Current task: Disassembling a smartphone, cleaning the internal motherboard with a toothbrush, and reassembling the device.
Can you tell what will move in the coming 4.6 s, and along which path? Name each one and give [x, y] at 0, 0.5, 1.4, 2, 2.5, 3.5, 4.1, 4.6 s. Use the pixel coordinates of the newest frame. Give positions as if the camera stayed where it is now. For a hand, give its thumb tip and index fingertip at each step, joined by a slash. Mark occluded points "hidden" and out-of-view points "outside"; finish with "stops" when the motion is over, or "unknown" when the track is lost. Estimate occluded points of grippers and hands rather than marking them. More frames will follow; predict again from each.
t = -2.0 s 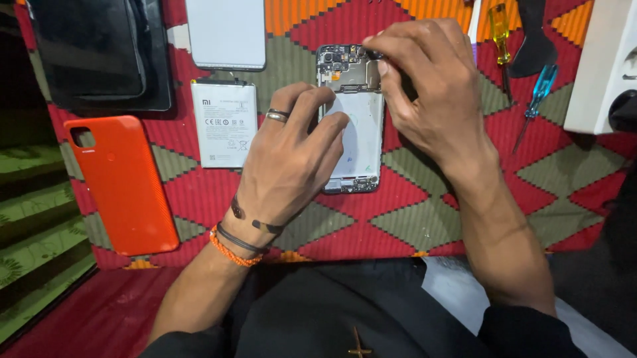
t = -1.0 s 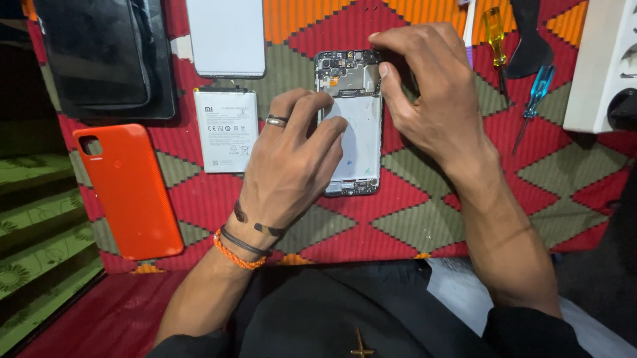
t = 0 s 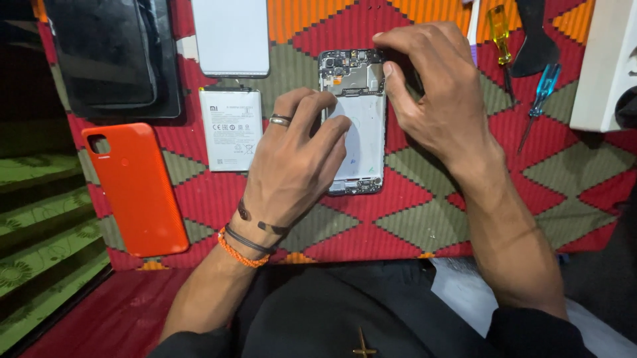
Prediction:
white Mi phone battery: [232, 130] [232, 130] [232, 130] [232, 130] [232, 130] [232, 130] [236, 133] [243, 140]
left hand: [338, 124]/[339, 125] [342, 125]/[341, 122] [339, 124]/[340, 120] [328, 117]/[332, 111] [328, 118]/[331, 112] [225, 176]/[229, 91] [232, 177]/[232, 92] [251, 191]/[226, 99]
right hand: [390, 60]/[381, 41] [356, 82]/[345, 72] [358, 82]/[348, 71] [365, 79]/[351, 71] [370, 77]/[351, 71] [414, 65]/[390, 54] [435, 56]/[425, 60] [429, 59]/[407, 53]

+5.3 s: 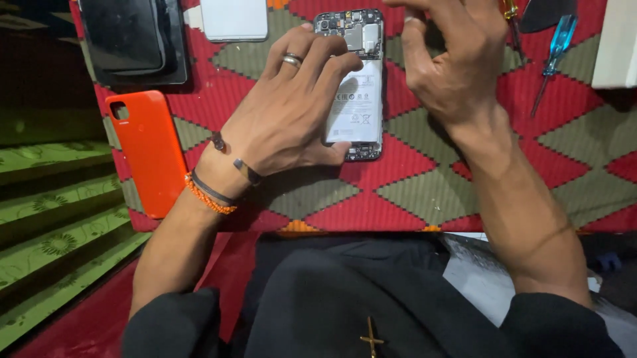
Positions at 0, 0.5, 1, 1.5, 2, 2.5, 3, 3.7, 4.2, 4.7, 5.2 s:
left hand: [349, 145]/[353, 62] [353, 146]/[353, 69] [354, 139]/[354, 69] [378, 157]/[353, 88] [368, 147]/[352, 85] [361, 141]/[349, 86] [368, 149]/[351, 85] [304, 97]/[294, 59] [301, 96]/[293, 56] [290, 86]/[284, 51] [351, 157]/[309, 111]
right hand: [421, 9]/[402, 4] [416, 11]/[393, 5] [424, 0]/[408, 5] [376, 54]/[365, 46] [374, 49]/[356, 44] [373, 50]/[361, 46] [382, 48]/[362, 48] [388, 54]/[376, 50] [390, 58]/[379, 53] [379, 58]/[371, 55] [357, 46]/[332, 44]

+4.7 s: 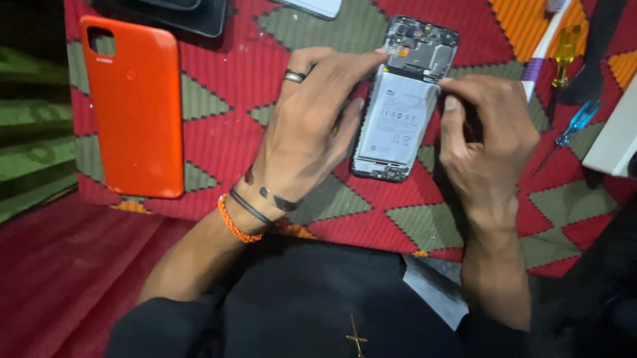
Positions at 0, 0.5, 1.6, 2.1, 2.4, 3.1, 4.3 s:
opened smartphone chassis with motherboard: [402, 101] [407, 96] [383, 156] [377, 160] stops
white Mi phone battery: [397, 118] [398, 116] [378, 157] [374, 160] stops
left hand: [354, 90]/[378, 55] [387, 181]/[366, 124] [372, 193]/[373, 121] [369, 176]/[372, 116] [366, 178]/[371, 115] [364, 190]/[381, 117] [364, 190]/[385, 120]
right hand: [456, 93]/[448, 86] [445, 74]/[423, 63] [431, 128]/[434, 112] [402, 125]/[399, 116] [403, 125]/[398, 122] [441, 124]/[417, 117] [447, 116]/[421, 115]

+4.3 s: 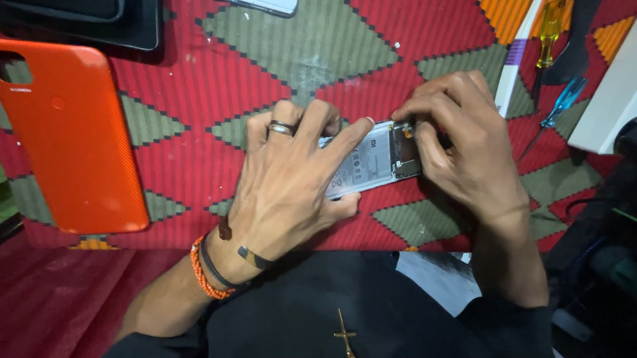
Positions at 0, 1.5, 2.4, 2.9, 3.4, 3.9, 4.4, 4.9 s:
opened smartphone chassis with motherboard: [358, 161] [381, 162] [372, 157] [371, 160] [372, 159] stops
white Mi phone battery: [354, 162] [377, 163] [369, 159] [369, 161] [368, 160] [364, 159] stops
left hand: [348, 196]/[362, 122] [360, 189]/[387, 136] [354, 191]/[384, 117] [359, 190]/[388, 119] [367, 188]/[385, 118] [367, 187]/[387, 120] [365, 187]/[391, 119] [367, 178]/[395, 114]
right hand: [429, 111]/[401, 112] [399, 188]/[427, 128] [403, 188]/[426, 130] [403, 188]/[424, 126] [398, 188]/[423, 127] [395, 189]/[419, 121] [395, 188]/[417, 119] [391, 185]/[420, 116]

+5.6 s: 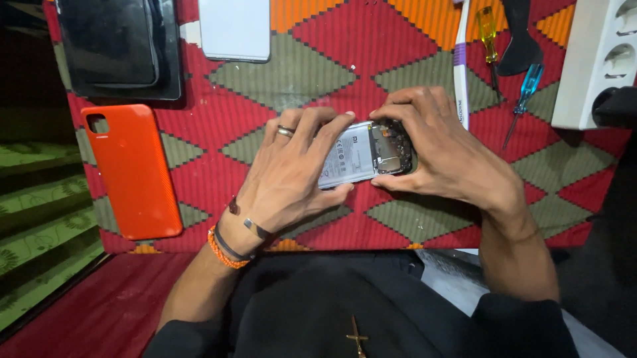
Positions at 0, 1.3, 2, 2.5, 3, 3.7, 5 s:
left hand: [349, 187]/[346, 115] [330, 147]/[357, 126] [341, 168]/[358, 152] [341, 172]/[353, 156] [344, 170]/[354, 156] [351, 171]/[353, 152] [354, 172]/[361, 163]
right hand: [376, 185]/[377, 114] [375, 152]/[389, 127] [378, 154]/[386, 128] [375, 152]/[393, 140] [382, 149]/[392, 140] [383, 149]/[395, 138] [377, 158]/[396, 140]

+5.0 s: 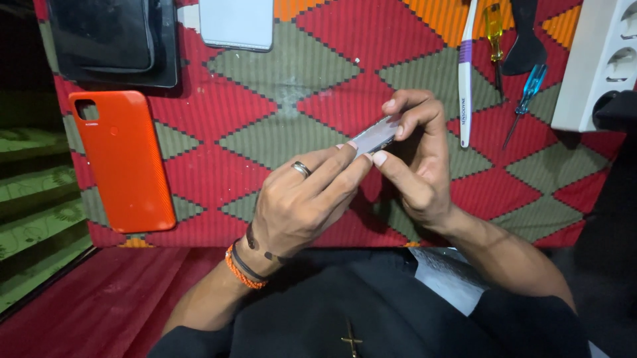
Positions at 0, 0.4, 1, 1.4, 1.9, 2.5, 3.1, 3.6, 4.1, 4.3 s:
opened smartphone chassis with motherboard: [358, 149] [363, 151] [361, 150] [355, 151] [354, 151] [357, 150] [353, 151] [342, 156] [344, 143] [338, 141]
white Mi phone battery: hidden hidden hidden hidden hidden hidden [343, 158] [333, 166] [336, 156] [331, 153]
left hand: [357, 168]/[366, 158] [359, 171]/[368, 162] [353, 165]/[359, 157] [342, 163]/[354, 156] [339, 159]/[352, 156] [342, 157]/[345, 148] [326, 168]/[323, 151] [318, 184]/[321, 144] [297, 198]/[302, 145] [290, 191]/[297, 145]
right hand: [381, 154]/[401, 136] [379, 167]/[410, 108] [385, 168]/[411, 99] [384, 172]/[411, 97] [394, 172]/[409, 97] [409, 139]/[409, 118] [405, 143]/[413, 117] [397, 128]/[404, 94] [394, 102]/[398, 66] [383, 97]/[386, 63]

